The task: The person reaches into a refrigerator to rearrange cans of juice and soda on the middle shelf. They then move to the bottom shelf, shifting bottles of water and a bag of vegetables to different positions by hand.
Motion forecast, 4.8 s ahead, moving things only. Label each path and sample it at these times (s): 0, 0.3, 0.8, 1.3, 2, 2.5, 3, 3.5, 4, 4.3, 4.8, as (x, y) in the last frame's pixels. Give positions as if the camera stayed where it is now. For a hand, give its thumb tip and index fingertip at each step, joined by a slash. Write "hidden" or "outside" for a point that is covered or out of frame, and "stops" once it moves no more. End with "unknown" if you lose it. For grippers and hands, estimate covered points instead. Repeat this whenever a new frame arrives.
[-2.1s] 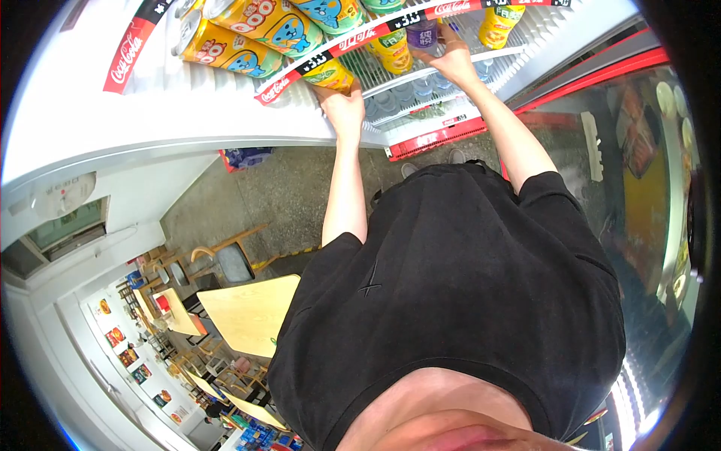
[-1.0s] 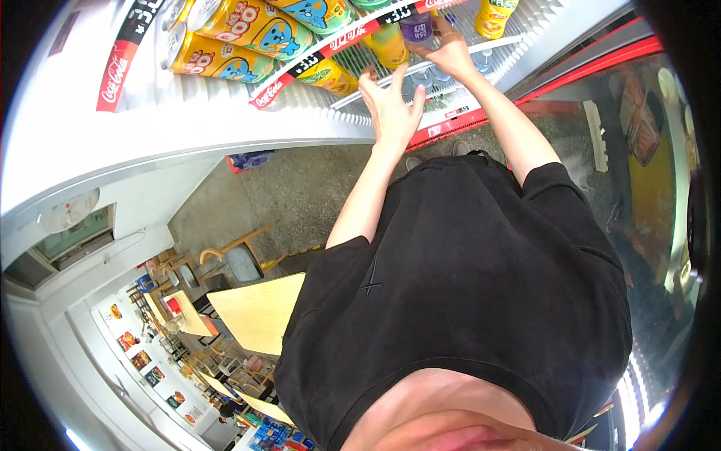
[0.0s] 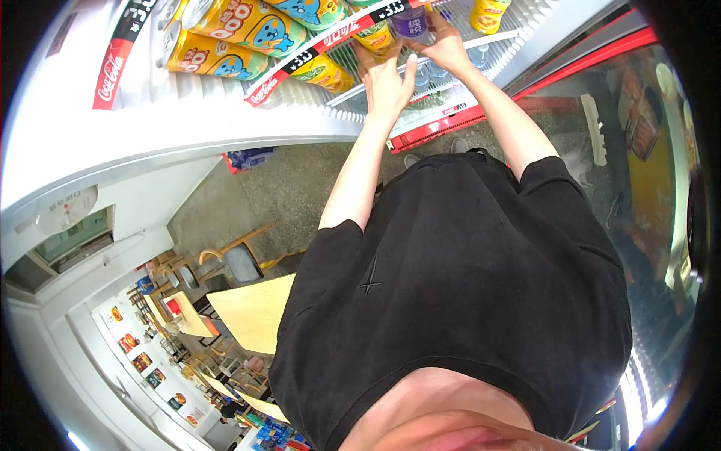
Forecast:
yellow juice bottle: (374, 35) (371, 30) (370, 35) (362, 41) (352, 46) stops
purple-label water bottle: (411, 24) (411, 23) (411, 23) (411, 24) (408, 27) (403, 30) (395, 35) stops
left hand: (417, 62)/(403, 47) (411, 51)/(394, 35) (405, 58)/(397, 44) (391, 60)/(387, 51) (382, 68)/(379, 58) (382, 68)/(379, 57) (381, 71)/(381, 58) stops
right hand: (406, 42)/(422, 12) (408, 42)/(421, 13) (406, 41)/(420, 14) (406, 42)/(419, 15) (408, 47)/(418, 16) (416, 53)/(415, 19) (413, 57)/(410, 27) (404, 60)/(409, 27) stops

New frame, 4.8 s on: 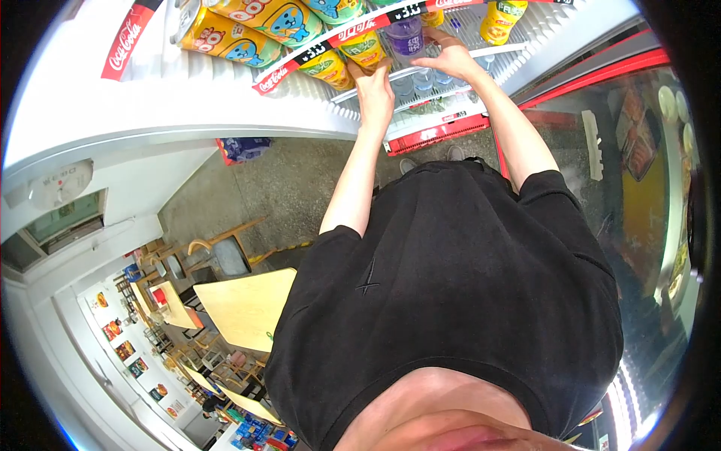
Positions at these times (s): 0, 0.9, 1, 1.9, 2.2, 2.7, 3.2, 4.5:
left hand: (386, 74)/(389, 61) (400, 70)/(388, 61) (398, 71)/(387, 60) (394, 76)/(386, 51) (394, 77)/(386, 52) (395, 104)/(379, 80) (386, 108)/(370, 82) (381, 111)/(369, 86)
right hand: (413, 63)/(419, 32) (413, 63)/(417, 31) (414, 62)/(418, 33) (411, 65)/(417, 33) (411, 65)/(415, 31) (412, 65)/(419, 31) (426, 61)/(420, 32) (428, 20)/outside

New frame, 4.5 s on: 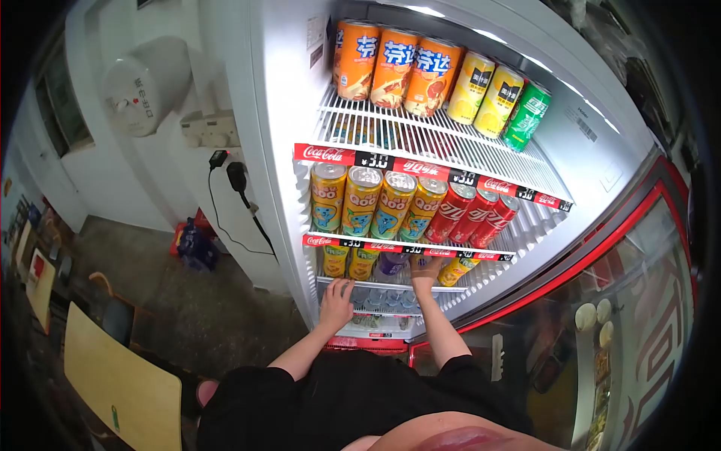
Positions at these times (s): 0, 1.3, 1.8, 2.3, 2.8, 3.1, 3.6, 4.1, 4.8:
right hand: (411, 255)/(437, 245) (408, 253)/(415, 238) (405, 252)/(416, 248) (408, 266)/(423, 258) (408, 270)/(424, 261) (408, 271)/(425, 261) (407, 272)/(421, 261) (407, 272)/(421, 262) (442, 281)/(464, 280)

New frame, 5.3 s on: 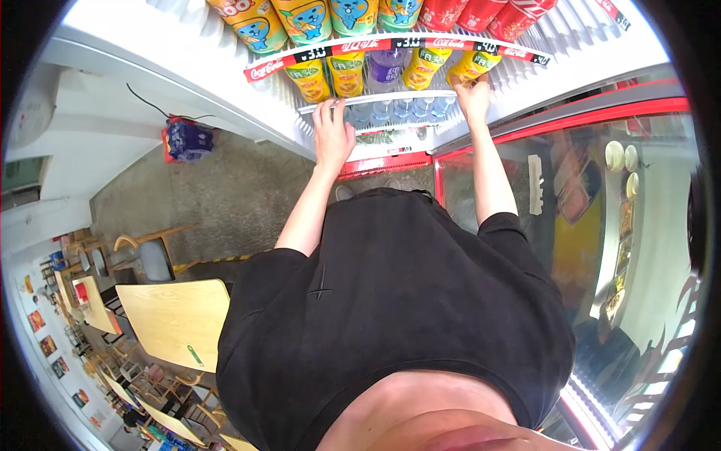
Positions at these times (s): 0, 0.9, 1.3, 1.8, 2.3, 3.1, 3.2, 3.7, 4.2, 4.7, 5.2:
right hand: (451, 76)/(471, 72) (451, 79)/(467, 70) (446, 80)/(462, 70) (443, 81)/(461, 68) (443, 81)/(460, 69) (443, 81)/(461, 68) (444, 81)/(461, 69) (443, 83)/(460, 70) (475, 76)/(481, 68) (486, 59)/(494, 49) (467, 59)/(478, 46)

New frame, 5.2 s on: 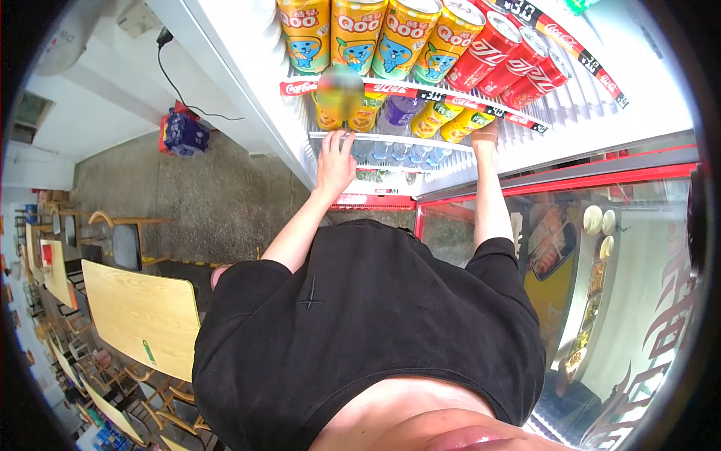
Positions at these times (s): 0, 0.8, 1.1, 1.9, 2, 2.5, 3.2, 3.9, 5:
right hand: (472, 116)/(484, 106) (466, 111)/(476, 102) (465, 110)/(472, 101) (466, 115)/(478, 108) (467, 114)/(481, 107) (469, 118)/(488, 114) (470, 133)/(490, 134) stops

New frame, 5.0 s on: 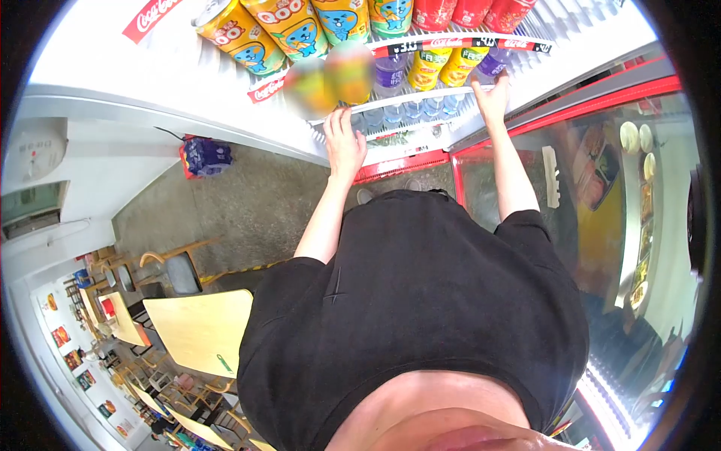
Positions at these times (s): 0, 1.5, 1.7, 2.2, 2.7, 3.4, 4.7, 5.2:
blue-label water bottle: hidden (356, 122) (356, 122) (356, 122) (356, 122) (356, 122) (353, 122) (344, 106)
left hand: (357, 133)/(348, 109) (352, 119)/(349, 107) (350, 119)/(350, 107) (359, 131)/(359, 124) (353, 120)/(347, 115) (365, 116)/(349, 108) (357, 110)/(352, 100) (343, 96)/(335, 92)
right hand: (472, 76)/(496, 66) (471, 88)/(470, 82) (470, 86)/(472, 80) (465, 87)/(469, 82) (453, 105)/(457, 102) (359, 112)/(365, 99) (365, 112)/(368, 96) (363, 111)/(374, 90)

